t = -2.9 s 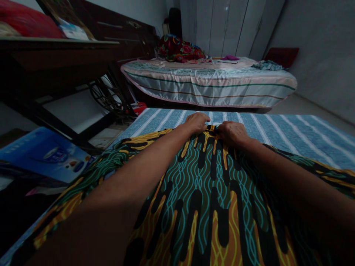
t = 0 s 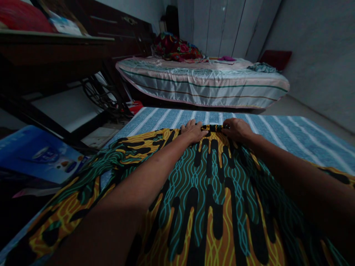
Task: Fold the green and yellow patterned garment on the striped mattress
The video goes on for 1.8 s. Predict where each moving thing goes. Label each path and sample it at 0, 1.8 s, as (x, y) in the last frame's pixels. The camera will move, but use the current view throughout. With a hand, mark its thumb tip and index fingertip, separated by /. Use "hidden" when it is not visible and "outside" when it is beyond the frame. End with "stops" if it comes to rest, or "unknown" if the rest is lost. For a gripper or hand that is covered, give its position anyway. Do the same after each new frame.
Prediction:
green and yellow patterned garment: (210, 222) (201, 225)
left hand: (207, 132)/(201, 125) outside/(102, 262)

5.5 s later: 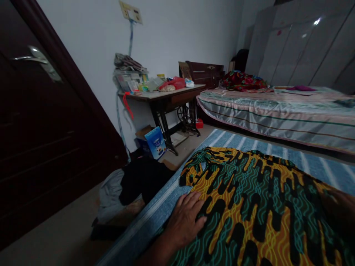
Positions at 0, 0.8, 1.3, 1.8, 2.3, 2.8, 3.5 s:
left hand: (202, 220)/(206, 203) outside/(228, 236) outside/(226, 231) (198, 235)/(198, 214) (178, 229)/(177, 209) (178, 230)/(177, 209) (182, 226)/(181, 209)

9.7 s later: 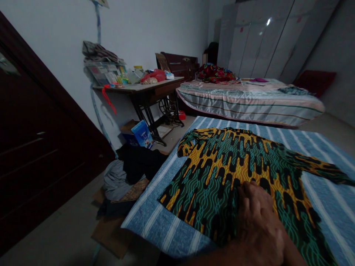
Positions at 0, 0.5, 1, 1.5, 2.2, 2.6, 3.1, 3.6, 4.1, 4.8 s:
left hand: (279, 231)/(271, 205) (277, 236)/(267, 212) (274, 229)/(264, 206) (259, 215)/(255, 202) (245, 201)/(250, 196) (251, 205)/(248, 187) (249, 207)/(251, 187) (242, 203)/(251, 187) stops

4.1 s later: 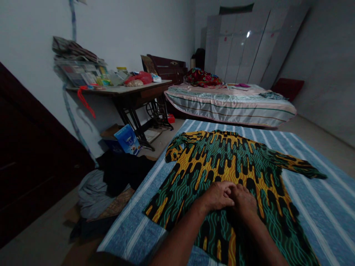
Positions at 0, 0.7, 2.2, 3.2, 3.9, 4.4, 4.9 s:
left hand: (233, 207)/(240, 191) (234, 208)/(240, 190) (236, 214)/(240, 189) (242, 218)/(238, 189) (241, 219)/(239, 190) (231, 213)/(240, 191) (244, 224)/(239, 191)

